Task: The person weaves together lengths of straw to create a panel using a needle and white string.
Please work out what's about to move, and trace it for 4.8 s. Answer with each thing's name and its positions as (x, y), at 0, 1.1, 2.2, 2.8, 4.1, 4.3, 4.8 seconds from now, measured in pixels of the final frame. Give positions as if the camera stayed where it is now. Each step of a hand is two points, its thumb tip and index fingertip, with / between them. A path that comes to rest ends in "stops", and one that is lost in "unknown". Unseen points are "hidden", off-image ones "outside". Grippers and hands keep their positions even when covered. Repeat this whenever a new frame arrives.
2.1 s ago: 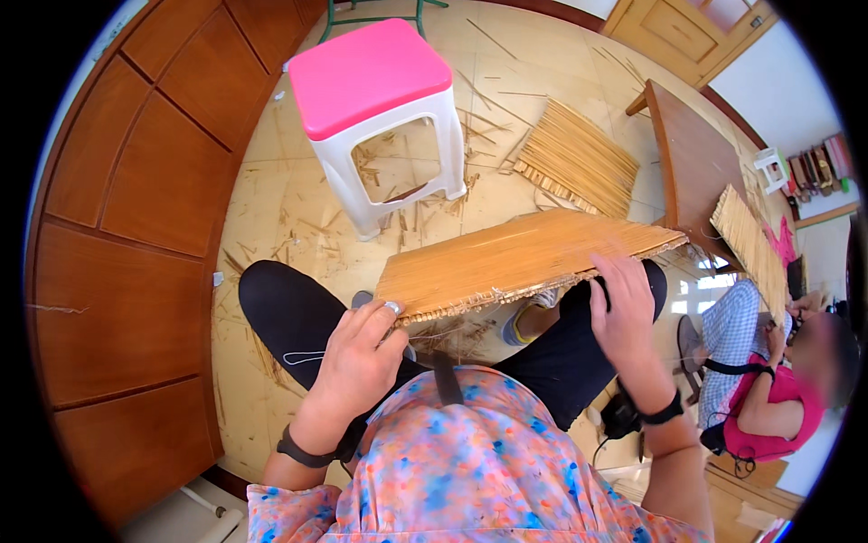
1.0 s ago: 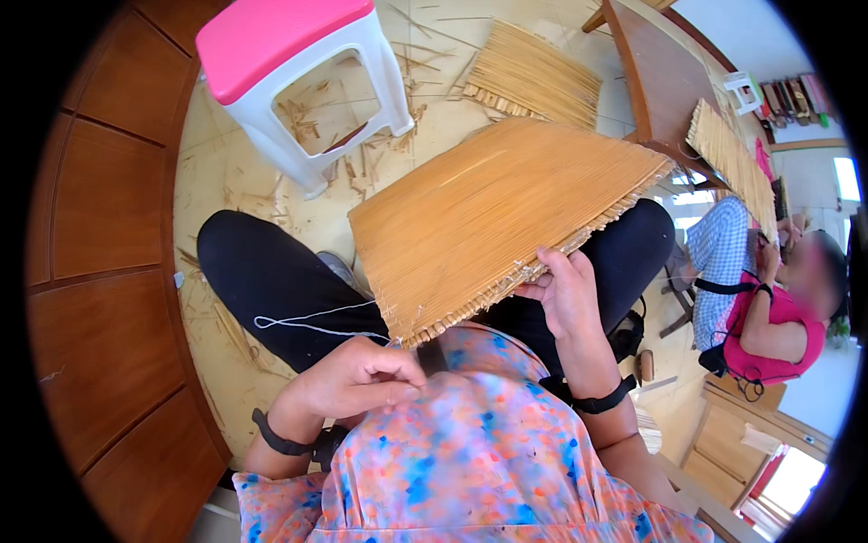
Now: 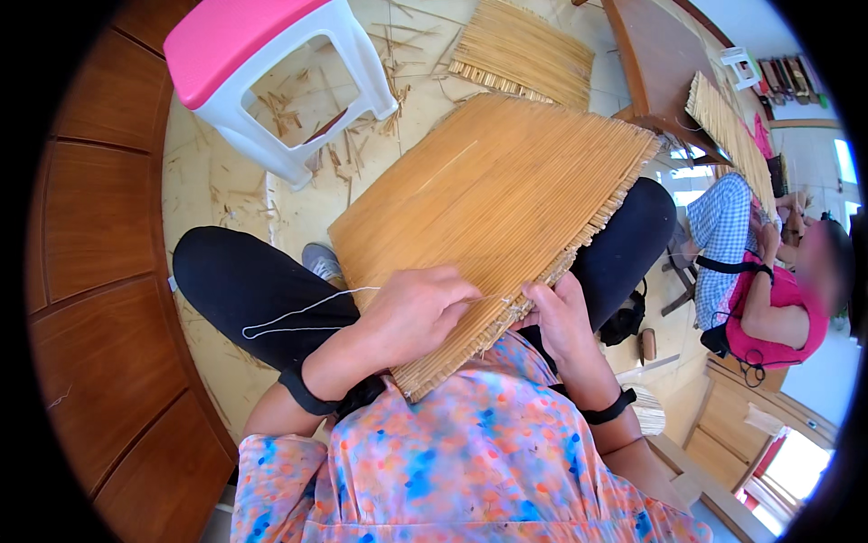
left hand: (462, 306)/(477, 297) (456, 342)/(473, 322) (493, 280)/(492, 284) (492, 280)/(491, 285) (486, 279)/(485, 283) (488, 280)/(486, 283) (492, 284)/(490, 289)

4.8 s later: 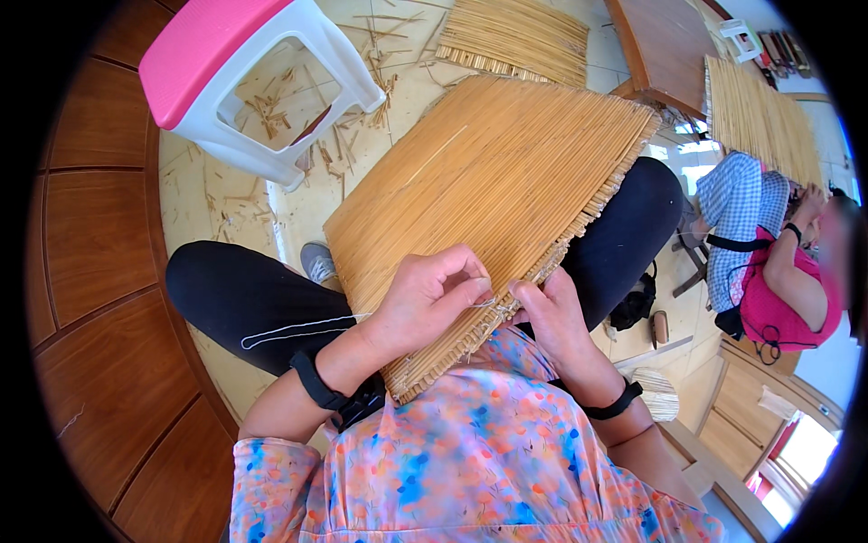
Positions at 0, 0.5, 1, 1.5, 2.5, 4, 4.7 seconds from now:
left hand: (480, 283)/(478, 287) (482, 282)/(479, 286) (478, 282)/(475, 286) (490, 289)/(485, 289) (475, 286)/(475, 289) (452, 302)/(471, 293) (458, 319)/(471, 307)

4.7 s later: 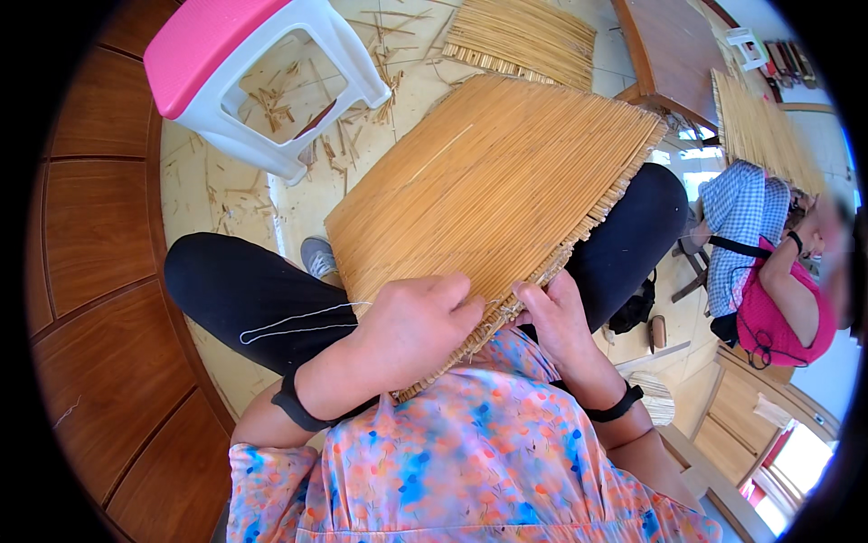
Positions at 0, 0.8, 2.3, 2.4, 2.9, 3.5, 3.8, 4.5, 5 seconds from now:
left hand: (460, 318)/(474, 307) (454, 320)/(473, 306) (451, 317)/(475, 303) (451, 316)/(476, 303) (450, 316)/(474, 301) (453, 315)/(473, 302) (453, 317)/(473, 304) (452, 320)/(473, 306) (455, 341)/(470, 321)

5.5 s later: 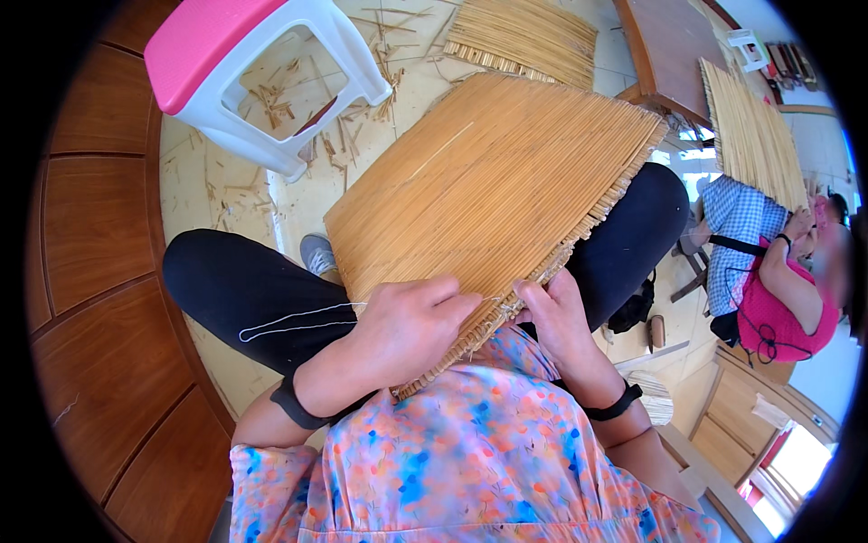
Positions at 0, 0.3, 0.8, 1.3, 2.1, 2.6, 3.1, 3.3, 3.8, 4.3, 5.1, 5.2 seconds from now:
needle with white string: (305, 318) (306, 315) (304, 317) (306, 316) (301, 318) (306, 314) (266, 325) stops
left hand: (456, 323)/(474, 301) (460, 323)/(478, 304) (451, 316)/(470, 300) (453, 325)/(474, 307) (458, 297)/(456, 286) (489, 294)/(483, 286) (491, 300)/(486, 293) stops
right hand: (517, 282)/(509, 266) (517, 284)/(510, 268) (517, 282)/(509, 265) (518, 284)/(508, 268) (536, 277)/(521, 271) (517, 287)/(505, 290) (508, 291)/(497, 292) (508, 294)/(498, 292) (508, 293)/(497, 296) (508, 293)/(495, 296) stops

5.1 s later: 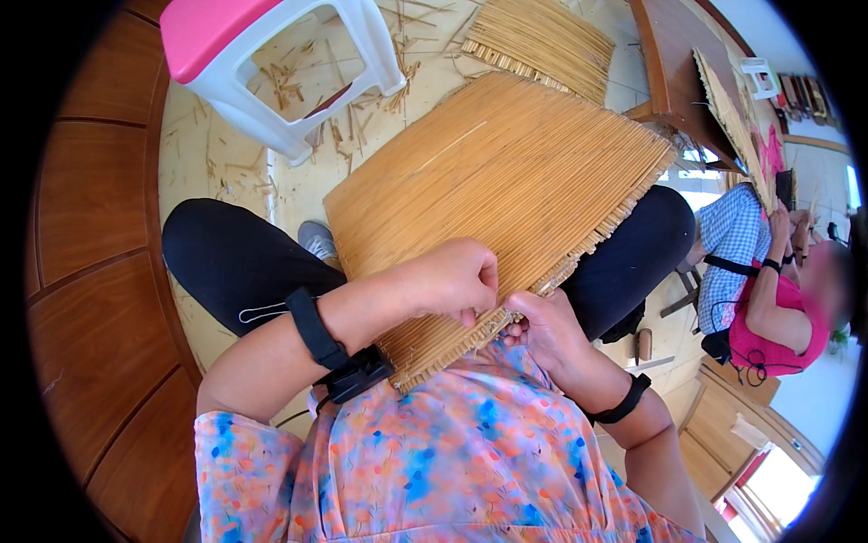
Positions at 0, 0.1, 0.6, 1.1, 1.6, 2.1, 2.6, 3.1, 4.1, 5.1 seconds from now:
needle with white string: (263, 311) (264, 311) (262, 310) (263, 312) (264, 310) (275, 305) (307, 301) (311, 299) (311, 298) (275, 311)
left hand: (491, 304)/(486, 300) (492, 302)/(487, 299) (494, 306)/(487, 303) (497, 300)/(487, 298) (491, 304)/(483, 301) (486, 300)/(490, 299) (471, 310)/(484, 303) (472, 328)/(470, 318) (466, 323)/(473, 313) (401, 284)/(397, 278)
right hand: (505, 297)/(499, 298) (504, 296)/(500, 299) (510, 296)/(506, 299) (507, 298)/(502, 298) (511, 295)/(503, 298) (505, 295)/(501, 296) (506, 295)/(501, 298) (510, 295)/(503, 298) (519, 293)/(505, 294) (538, 297)/(530, 277)

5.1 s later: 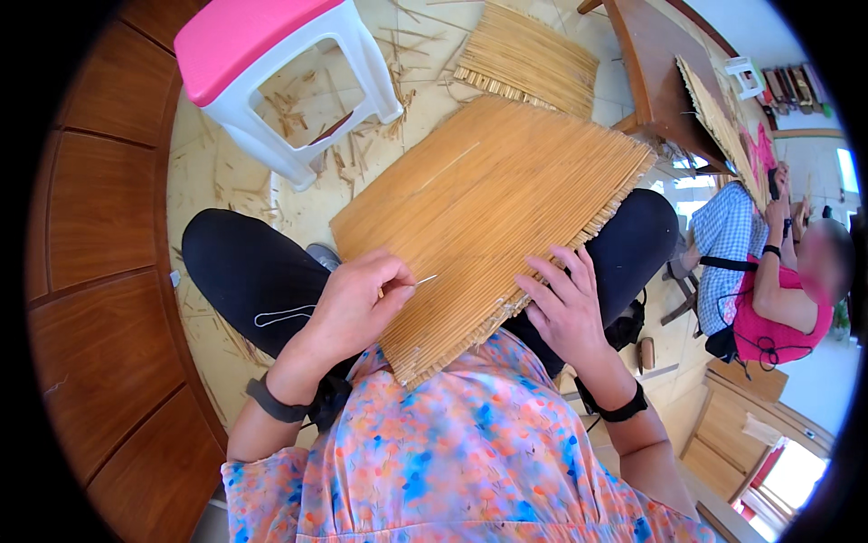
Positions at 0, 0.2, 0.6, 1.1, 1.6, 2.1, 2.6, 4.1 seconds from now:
woven straw panel: (486, 224) (483, 222) (471, 152) (407, 105) (402, 114) (394, 126) (384, 139) (393, 131)
needle with white string: (287, 315) (281, 316) (268, 308) (243, 375) (235, 393) (240, 353) (278, 290) (275, 308)
left hand: (406, 290)/(403, 285) (386, 293)/(384, 287) (184, 275)/(188, 270) (103, 483)/(96, 475) unknown
right hand: (536, 301)/(526, 281) (537, 283)/(523, 267) (505, 170)/(498, 149) (407, 70)/(405, 48) (371, 63)/(371, 42) (374, 88)/(370, 69) (386, 99)/(381, 76) (364, 104)/(387, 89)

